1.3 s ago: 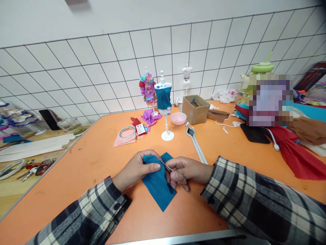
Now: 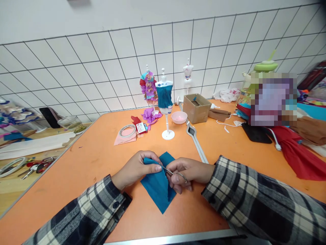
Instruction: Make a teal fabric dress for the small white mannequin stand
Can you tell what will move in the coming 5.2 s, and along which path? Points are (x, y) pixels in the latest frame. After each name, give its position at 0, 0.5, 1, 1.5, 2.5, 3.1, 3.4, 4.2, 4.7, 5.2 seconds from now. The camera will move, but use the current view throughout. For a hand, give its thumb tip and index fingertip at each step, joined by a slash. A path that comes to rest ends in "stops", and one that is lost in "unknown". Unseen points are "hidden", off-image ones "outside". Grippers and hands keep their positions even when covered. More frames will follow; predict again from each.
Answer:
left hand: (162, 169)/(159, 168) (163, 175)/(159, 173) (155, 157)/(158, 163) (161, 169)/(160, 169) (161, 166)/(161, 167) (163, 172)/(162, 174) (163, 170)/(164, 166) (163, 170)/(162, 172) (164, 170)/(165, 170) (161, 167)/(162, 168)

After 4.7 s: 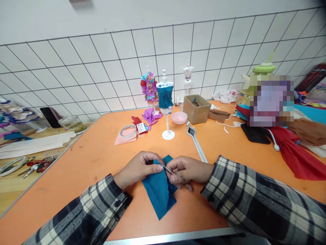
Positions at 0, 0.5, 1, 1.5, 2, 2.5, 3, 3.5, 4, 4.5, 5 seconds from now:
small metal scissors: (172, 172) (172, 172) (171, 174) (171, 175) (170, 178) (170, 177) (172, 147) (186, 140) (182, 146) (181, 145) (179, 146)
large teal fabric piece: (160, 189) (161, 189) (161, 189) (160, 190) (161, 190) (161, 192) (175, 176) (181, 162) (179, 167) stops
small teal fabric piece: hidden hidden hidden hidden hidden hidden (159, 188) (150, 178) (139, 144) (149, 132) (150, 135)
left hand: (165, 169)/(165, 169) (162, 166)/(163, 167) (165, 170)/(164, 172) (165, 171)/(164, 173) (165, 176)/(164, 176) (165, 179)/(164, 180) (158, 158)/(162, 159) (147, 158)/(156, 159) (135, 146)/(137, 143) (141, 128)/(141, 123) (143, 126)/(137, 126)
right hand: (169, 182)/(173, 182) (169, 183)/(172, 182) (168, 184)/(170, 185) (168, 186)/(168, 185) (169, 188)/(169, 189) (169, 184)/(170, 191) (166, 161)/(167, 164) (185, 146)/(188, 145) (182, 154)/(180, 153) stops

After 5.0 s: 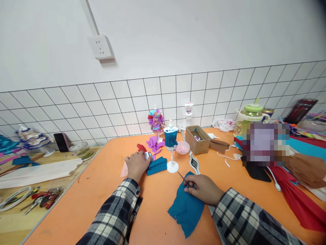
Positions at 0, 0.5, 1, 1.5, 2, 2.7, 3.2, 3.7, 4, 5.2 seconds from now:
small metal scissors: (186, 181) (187, 181) (188, 181) (188, 181) (188, 180) (188, 181) (208, 176) (209, 178) stops
large teal fabric piece: (187, 208) (187, 207) (187, 206) (187, 207) (187, 206) (183, 193) (185, 193) (179, 191) (175, 190) (173, 185)
small flat box with white label: (148, 156) (142, 156) (146, 158) (149, 160) (148, 165) (146, 163) stops
left hand: (150, 156)/(145, 156) (142, 153)/(142, 159) (155, 168)/(154, 161) (151, 162)/(151, 159) (150, 163)/(150, 163) (175, 201)/(180, 192) (175, 218)/(177, 205) unknown
right hand: (187, 190)/(186, 187) (188, 190)/(186, 187) (188, 190)/(186, 187) (188, 191)/(186, 187) (188, 191)/(187, 187) (184, 185)/(183, 184) (209, 185)/(209, 178) (200, 181)/(203, 182) (189, 205)/(183, 196) (183, 187)/(191, 192)

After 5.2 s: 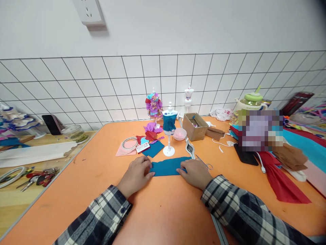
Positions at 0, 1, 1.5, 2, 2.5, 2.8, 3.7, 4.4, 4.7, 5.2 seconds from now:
left hand: (153, 171)/(152, 168) (179, 206)/(177, 181) (180, 206)/(177, 175) (180, 206)/(177, 175) (179, 204)/(176, 172) (159, 183)/(160, 177) (169, 198)/(172, 171) (168, 203)/(169, 173) (151, 186)/(152, 166) (164, 177)/(165, 178)
right hand: (178, 169)/(184, 173) (182, 174)/(188, 177) (189, 169)/(188, 166) (186, 187)/(182, 172) (187, 180)/(182, 174) (181, 178)/(178, 176) (184, 178)/(180, 175) (178, 198)/(170, 173) (178, 195)/(171, 173) (180, 181)/(178, 175)

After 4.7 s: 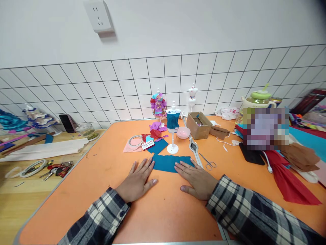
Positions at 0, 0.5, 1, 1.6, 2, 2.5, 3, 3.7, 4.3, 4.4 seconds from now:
large teal fabric piece: (170, 163) (174, 161) (174, 163) (173, 165) (172, 166) (172, 167) (172, 167) (173, 164) (173, 161) (174, 158)
left hand: (155, 180)/(156, 161) (167, 172)/(168, 173) (166, 168)/(166, 170) (160, 166)/(161, 168) (157, 167)/(161, 165) (180, 196)/(180, 171) unknown
right hand: (181, 189)/(175, 168) (183, 177)/(181, 171) (183, 173)/(184, 173) (188, 169)/(188, 172) (188, 169)/(185, 166) (185, 170)/(184, 166) (183, 187)/(177, 171) (201, 177)/(193, 167) (182, 171)/(178, 165) (183, 166)/(179, 162)

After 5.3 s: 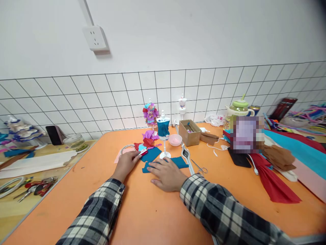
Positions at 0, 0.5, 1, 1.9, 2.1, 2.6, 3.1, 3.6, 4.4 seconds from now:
small flat box with white label: (142, 152) (143, 157) (147, 157) (143, 156) stops
thin white tape roll: (128, 149) (128, 149) (128, 149) (126, 149) (126, 156) (124, 151) (124, 155) (137, 161) (159, 184)
left hand: (141, 155)/(141, 153) (141, 160)/(143, 158) (143, 162)/(146, 160) (125, 159)/(128, 158) (129, 162)/(130, 161) (123, 152)/(123, 156) (112, 149)/(119, 157) (130, 166)/(133, 172) (126, 167)/(128, 170)
right hand: (152, 182)/(149, 170) (148, 176)/(146, 167) (147, 176)/(147, 164) (164, 211)/(156, 199) (169, 213)/(159, 203) (176, 224)/(161, 210) (164, 196)/(158, 183) (148, 155)/(144, 159) (154, 211)/(152, 194)

